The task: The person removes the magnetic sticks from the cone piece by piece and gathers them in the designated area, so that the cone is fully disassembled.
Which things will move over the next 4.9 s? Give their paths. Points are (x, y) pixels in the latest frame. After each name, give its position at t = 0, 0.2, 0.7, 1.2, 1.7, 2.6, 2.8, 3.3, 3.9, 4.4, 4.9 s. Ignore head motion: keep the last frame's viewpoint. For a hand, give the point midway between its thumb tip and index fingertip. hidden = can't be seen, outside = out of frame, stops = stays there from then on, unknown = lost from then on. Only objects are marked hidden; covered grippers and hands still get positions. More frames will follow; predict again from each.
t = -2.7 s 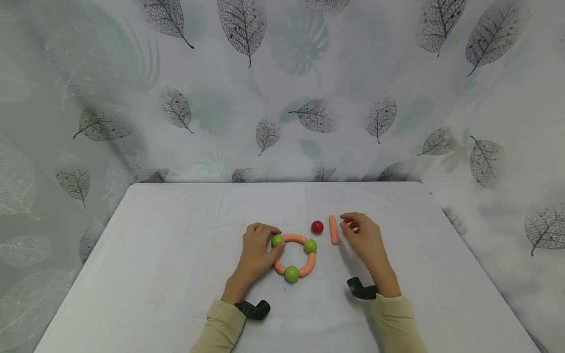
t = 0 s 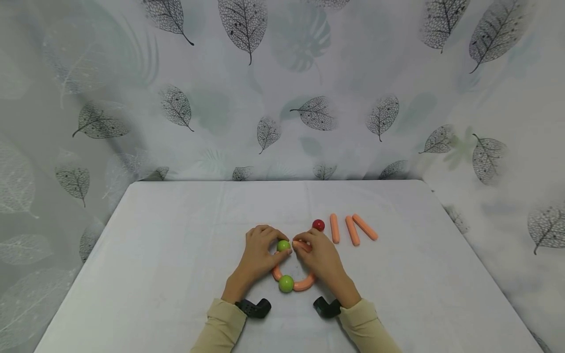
curved orange magnetic stick: (299, 244) (300, 244) (304, 247) (304, 245) (305, 246) (305, 249) (305, 249) (310, 244) (350, 220) (372, 217) (373, 221)
curved orange magnetic stick: (305, 284) (304, 284) (306, 283) (308, 282) (308, 283) (307, 285) (308, 285) (306, 284) (300, 275) stops
curved orange magnetic stick: (276, 272) (276, 271) (277, 272) (277, 264) (276, 256) (276, 256) (276, 256) (276, 256) (267, 251) stops
green magnetic ball: hidden hidden (315, 263) (315, 263) (316, 265) (317, 269) (316, 268) (316, 268) (307, 259) stops
green magnetic ball: (283, 246) (283, 245) (282, 246) (284, 246) (283, 247) (284, 247) (284, 247) (283, 248) (274, 243) stops
left hand: (291, 247) (290, 246) (289, 245) (305, 284) (306, 287) (307, 288) (307, 288) (305, 288) (297, 280) (294, 280) (291, 281)
right hand: (296, 244) (298, 244) (311, 250) (311, 248) (310, 249) (309, 251) (311, 251) (313, 246) (351, 222) (376, 218) (376, 221)

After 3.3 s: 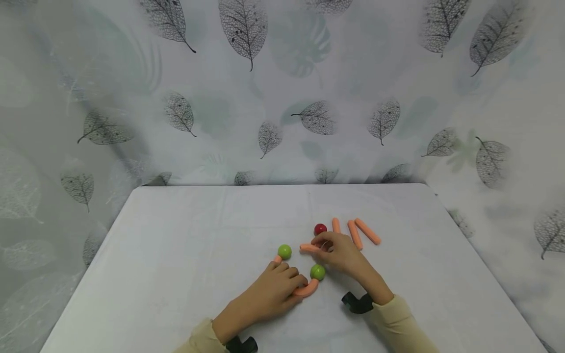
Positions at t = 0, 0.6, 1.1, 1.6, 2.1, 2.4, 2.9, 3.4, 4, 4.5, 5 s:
curved orange magnetic stick: (312, 248) (352, 224) (374, 220) (375, 225) stops
curved orange magnetic stick: (308, 289) (302, 280) (301, 278) (300, 279) (297, 280) stops
curved orange magnetic stick: (277, 261) (269, 256) (268, 254) stops
green magnetic ball: (318, 273) (309, 263) (308, 261) (307, 261) (306, 262) (305, 263) (303, 263) (304, 263) (303, 263) (306, 263) (310, 258)
green magnetic ball: (284, 252) (276, 247) stops
left hand: (307, 293) (299, 285) (296, 285) (293, 286) (288, 282) (285, 281) stops
right hand: (315, 250) (353, 226) (378, 222) (378, 225) (382, 224) (375, 220) (343, 234) (316, 258) (304, 266) (304, 268) (308, 261)

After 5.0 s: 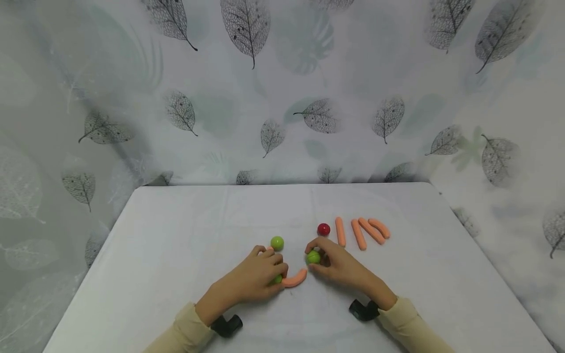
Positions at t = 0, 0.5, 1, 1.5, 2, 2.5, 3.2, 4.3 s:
curved orange magnetic stick: (268, 251) hidden hidden hidden (266, 264) stops
green magnetic ball: (313, 258) (321, 245) stops
left hand: (286, 283) (285, 282) (285, 282) (279, 259) (276, 271) (275, 275) stops
right hand: (312, 261) (320, 249) (322, 248) (321, 251) (294, 275) (287, 280) (289, 283) (292, 280)

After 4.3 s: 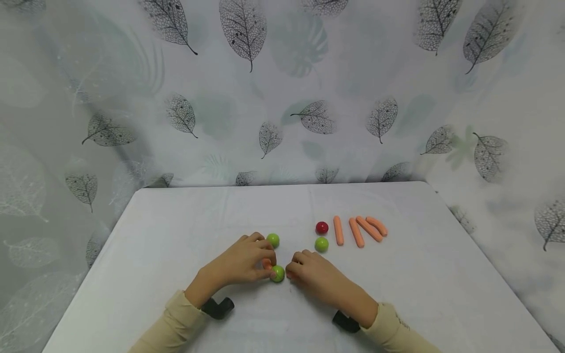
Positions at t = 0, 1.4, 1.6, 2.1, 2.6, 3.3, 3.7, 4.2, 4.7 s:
green magnetic ball: (277, 274) (281, 271) (285, 269) (288, 271) (286, 270) (284, 274) (294, 256) (304, 235) (309, 235)
green magnetic ball: (273, 240) (266, 241) (267, 241) (274, 241) (275, 241) (289, 250) (287, 248) (285, 246) (282, 244)
left hand: (276, 273) (273, 266) (276, 266) (277, 256) (271, 254) (282, 254) (276, 252) stops
right hand: (291, 277) (300, 259) (292, 266) (285, 275) (283, 272) (281, 277) (293, 259) (304, 237) (309, 237)

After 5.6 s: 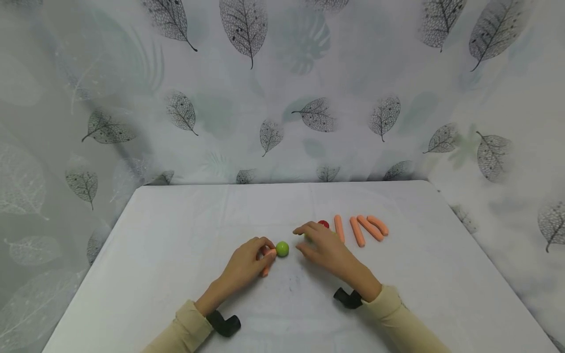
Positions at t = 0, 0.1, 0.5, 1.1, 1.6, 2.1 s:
green magnetic ball: (282, 249) (282, 250) (281, 247) (286, 252) (290, 252) (300, 235)
right hand: (298, 241) (295, 244) (286, 248) (281, 255) (284, 255) (297, 237)

